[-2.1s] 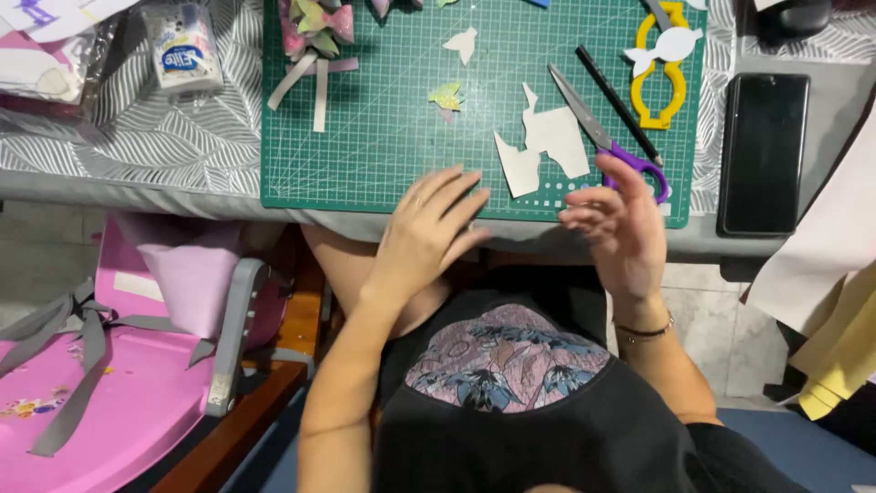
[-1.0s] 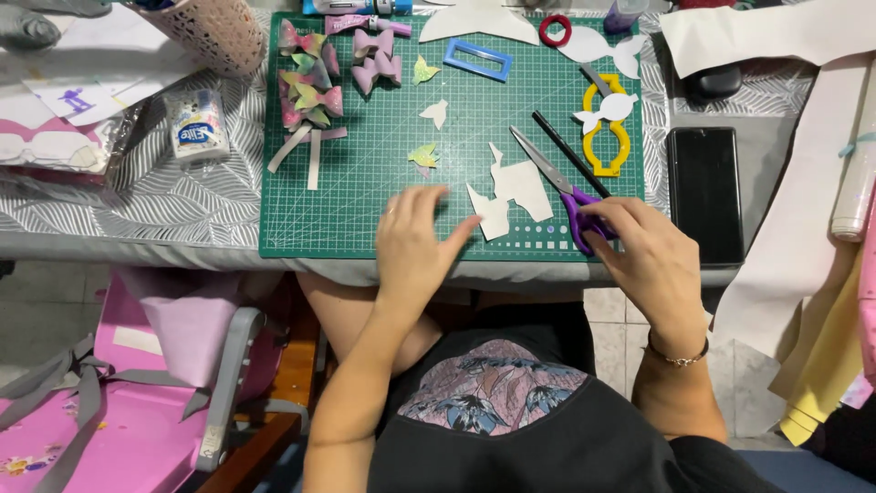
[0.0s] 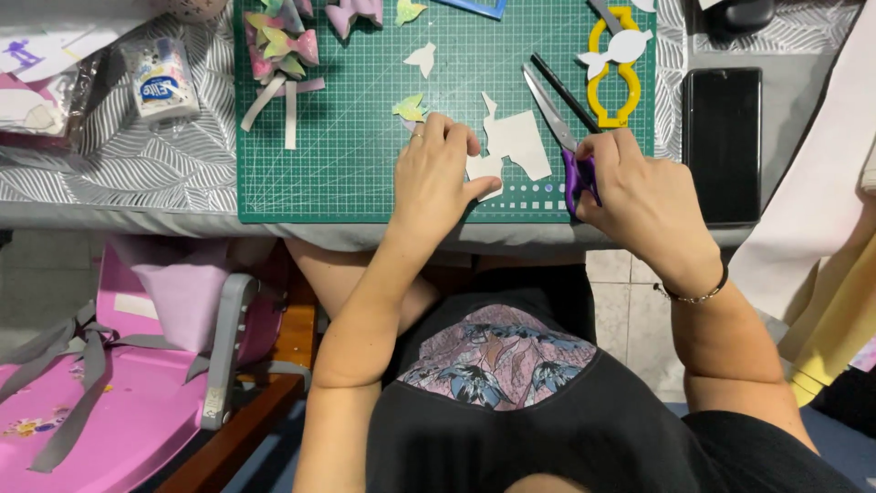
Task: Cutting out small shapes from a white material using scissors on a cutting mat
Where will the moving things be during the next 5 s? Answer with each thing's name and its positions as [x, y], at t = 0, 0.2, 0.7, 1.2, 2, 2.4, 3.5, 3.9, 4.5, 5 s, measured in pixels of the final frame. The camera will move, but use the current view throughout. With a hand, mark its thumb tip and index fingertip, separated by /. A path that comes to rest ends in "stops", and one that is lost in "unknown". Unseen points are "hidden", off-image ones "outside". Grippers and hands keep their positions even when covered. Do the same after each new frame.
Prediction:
purple-handled scissors: [569, 147] [577, 136] [595, 132] [610, 108] [538, 243] [532, 209] [535, 214] [534, 209] [535, 205] [538, 200]
large irregular white sheet: [513, 142] [506, 141] [510, 136] [529, 131] [523, 130] [536, 128] [545, 134] [517, 135] stops
left hand: [495, 187]/[468, 155] [493, 188]/[466, 159] [496, 184]/[484, 162] [503, 170]/[489, 140] [494, 143]/[498, 138] [507, 155]/[507, 158] [510, 163]/[509, 169] [501, 160]/[499, 163] [491, 164]/[490, 165] [494, 180]/[479, 192]
right hand: [590, 197]/[590, 153] [587, 187]/[596, 151] [550, 168]/[574, 142] [553, 144]/[582, 133] [515, 297]/[526, 274] [498, 268]/[513, 240] [501, 266]/[524, 254] [511, 259]/[536, 256] [522, 260]/[536, 249] [525, 260]/[544, 245]

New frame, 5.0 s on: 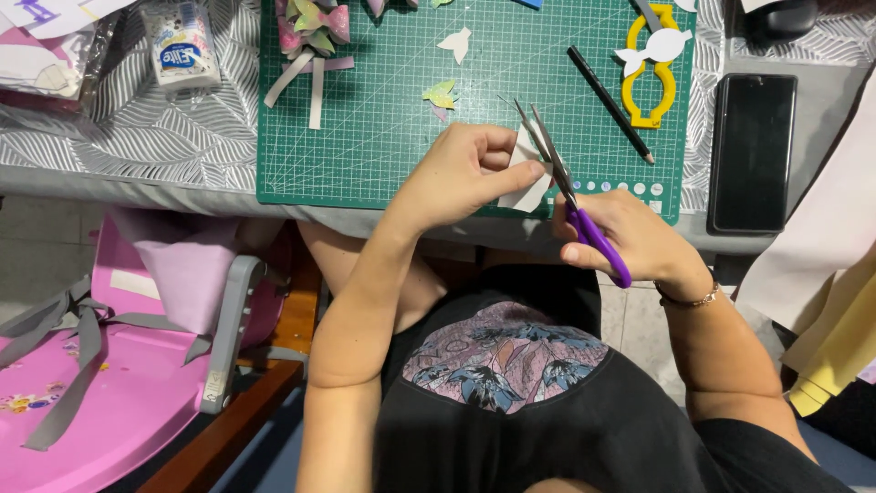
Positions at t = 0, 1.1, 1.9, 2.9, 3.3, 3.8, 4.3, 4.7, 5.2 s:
purple-handled scissors: [569, 196] [651, 127] [618, 129] [645, 104] [651, 127] [560, 210] stops
large irregular white sheet: [558, 128] [558, 128] [536, 158] [528, 133] stops
small white cutout piece: [527, 173] [512, 173] [516, 142] [552, 129] [551, 124] [550, 139] [552, 146] stops
left hand: [532, 172]/[514, 183] [520, 174]/[524, 164] [535, 158]/[541, 139] [525, 140]/[526, 139] [526, 136]/[526, 144] [535, 145]/[531, 154] [537, 155]/[531, 165] [534, 156]/[533, 165] [540, 158]/[539, 166]
right hand: [554, 255]/[571, 241] [672, 151]/[612, 169] [638, 128]/[590, 162] [569, 134]/[586, 110] [590, 153]/[584, 143] [523, 274]/[532, 237] [514, 273]/[524, 236] [519, 273]/[532, 243] [521, 265]/[536, 245]

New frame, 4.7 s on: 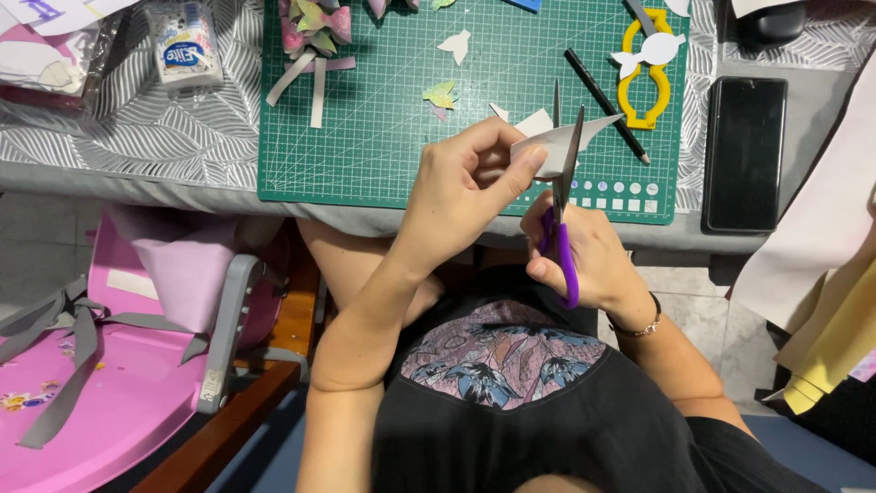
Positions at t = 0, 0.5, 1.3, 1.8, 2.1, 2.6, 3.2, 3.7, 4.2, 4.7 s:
purple-handled scissors: [560, 205] [564, 205] [565, 201] [563, 201] [562, 203] [562, 201] [570, 208] [558, 218] [519, 208] [502, 203]
small white cutout piece: [554, 147] [561, 146] [568, 152] [566, 152] [556, 157] [556, 162] [544, 181] [537, 190] [463, 191] [399, 178]
thin pointed white scrap: hidden hidden hidden hidden hidden hidden hidden hidden [478, 151] [465, 182]
left hand: [537, 153]/[536, 162] [543, 154]/[542, 163] [551, 165]/[558, 168] [547, 168]/[556, 168] [549, 164]/[553, 158] [543, 163]/[552, 168] [546, 174]/[555, 179] [542, 179]/[545, 185] [463, 186]/[464, 180] [413, 186]/[406, 173]
right hand: [521, 270]/[533, 241] [523, 263]/[537, 243] [524, 268]/[523, 239] [526, 267]/[524, 244] [523, 263]/[528, 248] [528, 270]/[527, 240] [549, 279]/[564, 262] [520, 271]/[540, 266] [491, 248]/[504, 260] [480, 236]/[504, 223]

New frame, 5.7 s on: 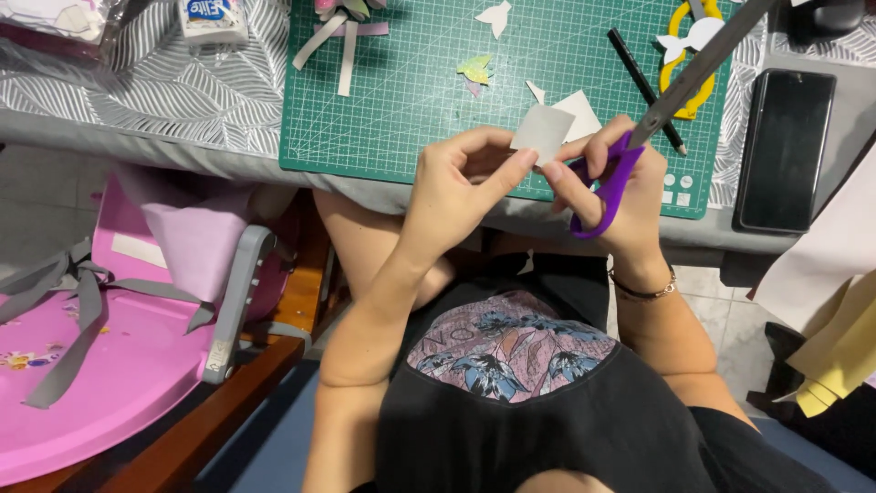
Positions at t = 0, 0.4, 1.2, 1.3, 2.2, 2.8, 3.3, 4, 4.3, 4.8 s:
purple-handled scissors: [643, 130] [551, 208] [560, 206] [561, 209] [575, 210] [579, 209] [585, 199] [578, 199] [581, 205] [579, 211]
small white cutout piece: [542, 133] [548, 125] [561, 131] [558, 131] [571, 145] [577, 152] [579, 154] [573, 155] [570, 158] [563, 163]
left hand: [535, 156]/[530, 148] [537, 148]/[531, 154] [553, 160]/[546, 166] [553, 157]/[546, 163] [560, 175]/[556, 174] [563, 176]/[556, 174] [576, 167]/[575, 166] [571, 168]/[573, 171] [572, 169]/[571, 168] [563, 176]/[562, 174]
right hand: [544, 164]/[587, 174] [513, 273]/[519, 232] [522, 272]/[528, 239] [521, 273]/[532, 243] [541, 282]/[556, 253] [547, 279]/[565, 256] [556, 277]/[549, 247] [538, 266]/[544, 243] [542, 258]/[555, 247] [542, 263]/[560, 260]

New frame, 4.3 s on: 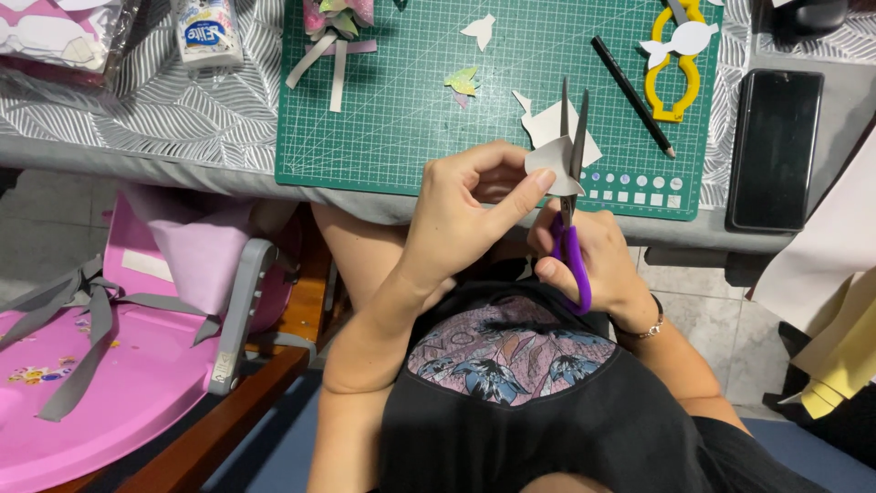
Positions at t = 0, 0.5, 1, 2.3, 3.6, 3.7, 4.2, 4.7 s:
purple-handled scissors: [568, 210] [567, 215] [569, 208] [570, 200] [567, 193] [567, 193] [569, 190] [577, 193]
small white cutout piece: [550, 164] [545, 169] [547, 140] [550, 152] [555, 146] [555, 146] [560, 151] [555, 157]
left hand: [552, 175]/[552, 174] [545, 182]/[545, 180] [540, 160]/[542, 151] [536, 158]/[530, 164] [545, 160]/[549, 168] [546, 157]/[550, 166] [550, 159]/[554, 162] [547, 159]/[545, 168]
right hand: [531, 263]/[545, 251] [531, 267]/[550, 264] [527, 253]/[546, 250] [561, 276]/[566, 249] [547, 260]/[552, 244] [549, 258]/[553, 242] [552, 258]/[552, 235] [561, 262]/[573, 243]

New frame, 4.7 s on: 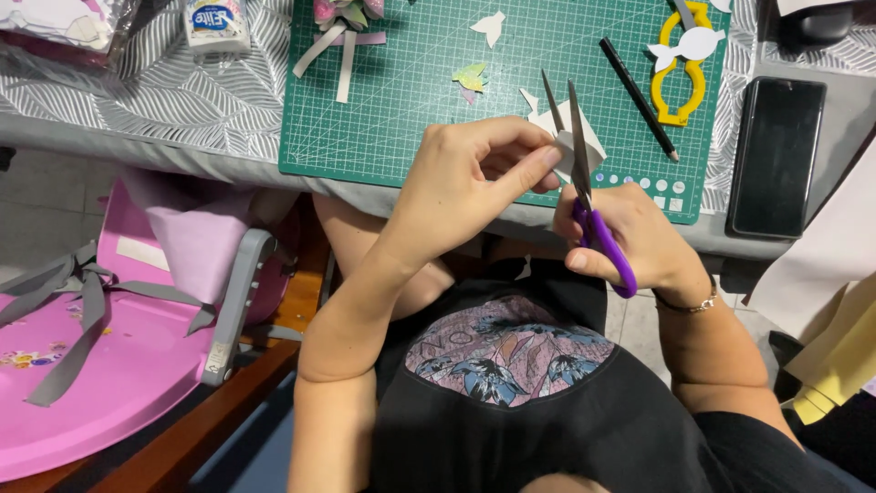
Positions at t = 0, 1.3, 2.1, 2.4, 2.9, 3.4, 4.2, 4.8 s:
purple-handled scissors: [583, 193] [584, 190] [557, 196] [553, 195] [537, 169] [601, 216] [689, 176] [701, 89]
large irregular white sheet: [572, 127] [572, 127] [572, 127] [572, 127] [572, 127] [572, 127] [626, 119] [578, 89]
small white cutout piece: [565, 155] [561, 172] [551, 167] [513, 156] [454, 145] [479, 85] [486, 75] [486, 75]
curved white scrap: hidden hidden hidden [509, 131] [500, 159] hidden hidden hidden
left hand: [558, 156]/[554, 166] [552, 158]/[561, 164] [549, 154]/[554, 161] [509, 152]/[515, 149] [449, 150]/[446, 139] [472, 81]/[473, 73] [589, 132]/[583, 120] [572, 141]/[558, 113]
right hand: [565, 261]/[576, 243] [570, 263]/[594, 243] [519, 251]/[539, 240] [517, 232]/[536, 236] [510, 199]/[532, 187] [555, 248]/[575, 245] [621, 191]/[646, 196] [603, 109]/[650, 113]

